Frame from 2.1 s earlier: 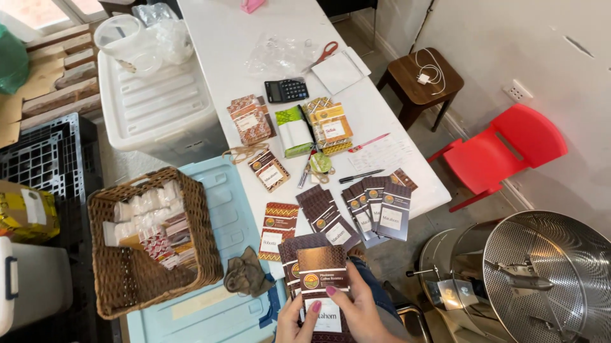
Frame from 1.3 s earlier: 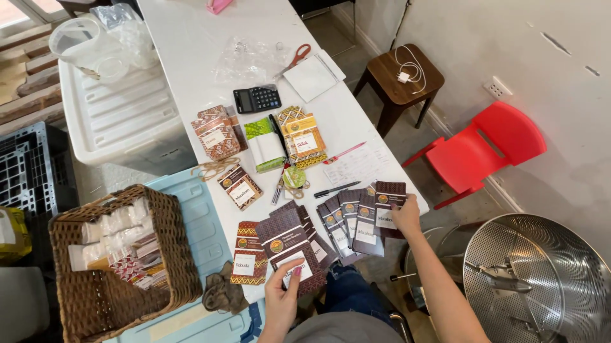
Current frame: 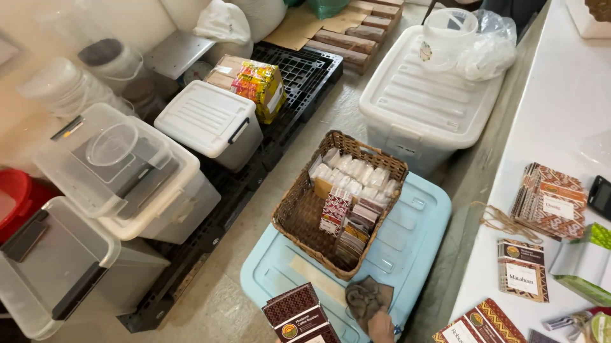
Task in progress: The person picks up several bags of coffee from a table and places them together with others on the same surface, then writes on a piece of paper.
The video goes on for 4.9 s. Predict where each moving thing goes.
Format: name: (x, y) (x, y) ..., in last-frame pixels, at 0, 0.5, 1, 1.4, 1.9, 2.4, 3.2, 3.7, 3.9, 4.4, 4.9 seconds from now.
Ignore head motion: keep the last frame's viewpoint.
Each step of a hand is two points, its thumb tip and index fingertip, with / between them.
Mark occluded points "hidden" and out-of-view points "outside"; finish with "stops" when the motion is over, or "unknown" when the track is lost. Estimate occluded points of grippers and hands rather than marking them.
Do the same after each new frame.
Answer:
stack of dark brown Matahom coffee labels: (348, 324) (308, 324) outside outside outside outside outside outside outside outside outside
right hand: (377, 317)/(384, 311) (373, 312)/(378, 305) (426, 332)/outside outside outside outside outside outside outside outside outside

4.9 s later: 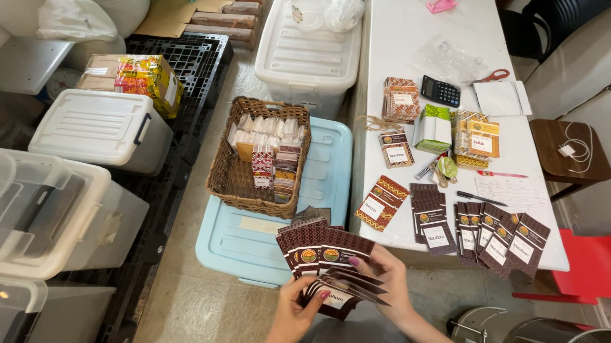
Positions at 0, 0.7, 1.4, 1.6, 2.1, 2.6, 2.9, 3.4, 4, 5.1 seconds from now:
left hand: (327, 291)/(326, 278) (326, 294)/(318, 275) (323, 291)/(325, 279) (324, 292)/(326, 282) (318, 286)/(318, 277) (319, 298)/(317, 283) (318, 294)/(313, 278) (324, 294)/(330, 282) (317, 296)/(320, 283) (329, 288)/(329, 267)
right hand: (353, 258)/(348, 250) (349, 260)/(354, 259) (336, 258)/(346, 249) (337, 247)/(344, 253) (361, 267)/(347, 261) (335, 261)/(354, 263) (350, 275)/(341, 277) (343, 253)/(355, 263) (349, 272)/(346, 281) (364, 277)/(358, 265)

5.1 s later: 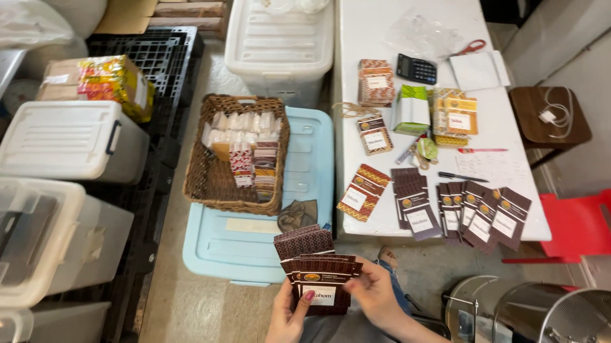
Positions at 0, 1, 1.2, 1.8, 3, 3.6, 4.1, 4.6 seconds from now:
stack of dark brown Matahom coffee labels: (315, 271) (345, 224) (361, 220) (347, 214) (365, 208) (373, 204) (363, 213) (309, 243)
small bunch of dark brown coffee labels: hidden (376, 257) (396, 255) (380, 249) (529, 178) (480, 155) (489, 154) (489, 154)
left hand: (310, 290)/(309, 268) (353, 248)/(359, 240) (370, 248)/(377, 240) (356, 241)/(360, 235) (367, 217)/(374, 208) (376, 214)/(380, 205) (364, 220)/(342, 201) (306, 252)/(312, 247)
right hand: (342, 279)/(336, 265) (387, 248)/(400, 219) (416, 231)/(458, 192) (406, 245)/(408, 212) (539, 180)/(546, 165) (486, 156)/(493, 142) (428, 180)/(424, 175) (321, 228)/(326, 233)

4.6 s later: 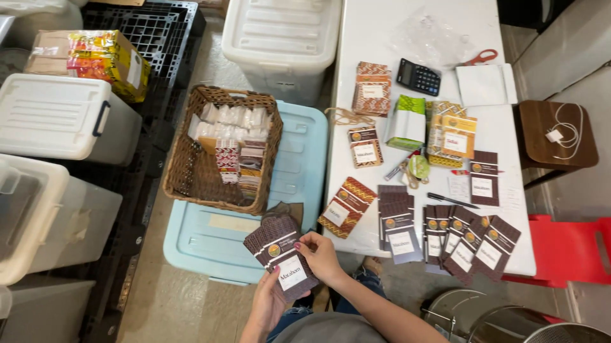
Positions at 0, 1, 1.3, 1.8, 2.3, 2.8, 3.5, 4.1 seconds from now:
stack of dark brown Matahom coffee labels: (283, 257) (305, 253) (318, 251) (352, 251) (229, 263) (207, 253) (232, 258) (272, 257)
loose pile of dark brown coffee labels: (398, 225) (397, 219) (397, 220) (354, 255) hidden hidden hidden hidden
left hand: (278, 267)/(286, 261) (299, 257)/(305, 250) (311, 252)/(316, 248) (344, 256)/(352, 249) (226, 269)/(226, 261) (201, 257)/(198, 246) (236, 262)/(238, 246) (286, 271)/(286, 247)
right hand: (296, 243)/(301, 249) (383, 217)/(419, 215) (384, 218)/(420, 211) (360, 246)/(358, 238) (290, 231)/(296, 225) (296, 232)/(301, 232) (242, 230)/(251, 239) (291, 243)/(301, 246)

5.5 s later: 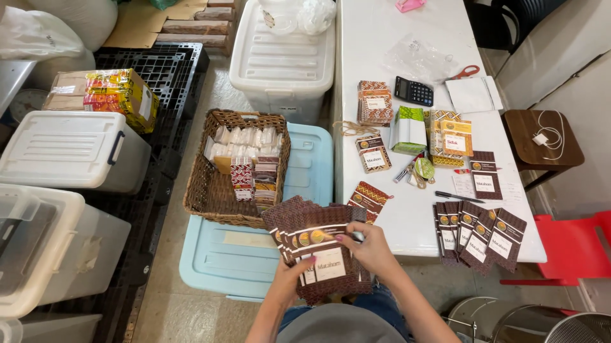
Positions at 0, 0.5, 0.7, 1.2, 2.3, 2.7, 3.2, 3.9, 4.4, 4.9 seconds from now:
stack of dark brown Matahom coffee labels: (307, 250) (313, 248) (306, 248) (327, 249) (315, 245) (308, 243) (297, 241) (303, 249) (340, 251) (307, 234)
small bunch of dark brown coffee labels: (353, 250) (359, 250) (354, 247) (362, 249) (359, 247) (353, 248) (358, 247) (372, 246) (382, 259) (397, 259)
left hand: (316, 259)/(308, 241) (322, 257)/(318, 240) (315, 258)/(310, 243) (337, 260)/(334, 242) (325, 254)/(319, 235) (314, 254)/(304, 238) (302, 247)/(297, 236) (306, 255)/(300, 241) (348, 261)/(337, 245) (315, 236)/(305, 228)
right hand: (337, 235)/(348, 244) (338, 244)/(344, 237) (357, 234)/(363, 244) (343, 244)/(355, 248) (358, 232)/(347, 229) (346, 235)/(355, 245) (364, 236)/(345, 229) (378, 235)/(384, 201) (363, 245)/(382, 255) (400, 252)/(398, 232)

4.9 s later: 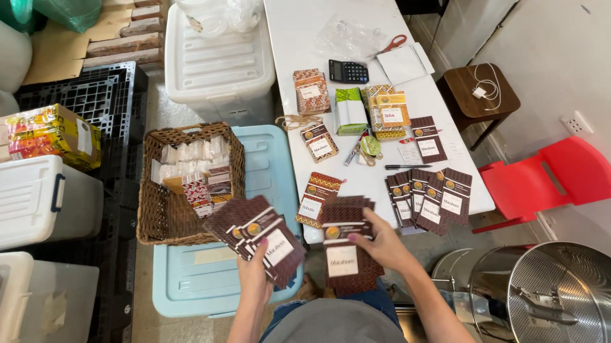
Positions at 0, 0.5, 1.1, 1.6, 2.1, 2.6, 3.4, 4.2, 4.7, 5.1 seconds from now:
stack of dark brown Matahom coffee labels: (260, 240) (310, 231) (293, 239) (243, 255) (200, 272) (196, 273) (248, 256) (256, 250) (262, 247) (252, 246)
small bunch of dark brown coffee labels: (349, 245) (345, 270) (369, 210) stops
small bunch of dark brown coffee labels: hidden hidden hidden hidden hidden hidden (294, 230) (290, 224) (298, 249) (308, 230)
left hand: (267, 241)/(258, 234) (327, 248)/(326, 239) (300, 240)/(289, 231) (248, 255)/(244, 249) (201, 272)/(196, 276) (199, 273)/(196, 270) (252, 259)/(246, 244) (270, 255)/(265, 239) (272, 253)/(268, 242) (257, 252)/(250, 240)
right hand: (350, 237)/(346, 218) (345, 252)/(336, 226) (368, 203)/(384, 178) (345, 202)/(341, 186) (282, 251)/(282, 249) (258, 234)/(255, 239) (298, 212)/(285, 206) (275, 227)/(280, 230) (286, 233)/(281, 234) (310, 223)/(315, 181)

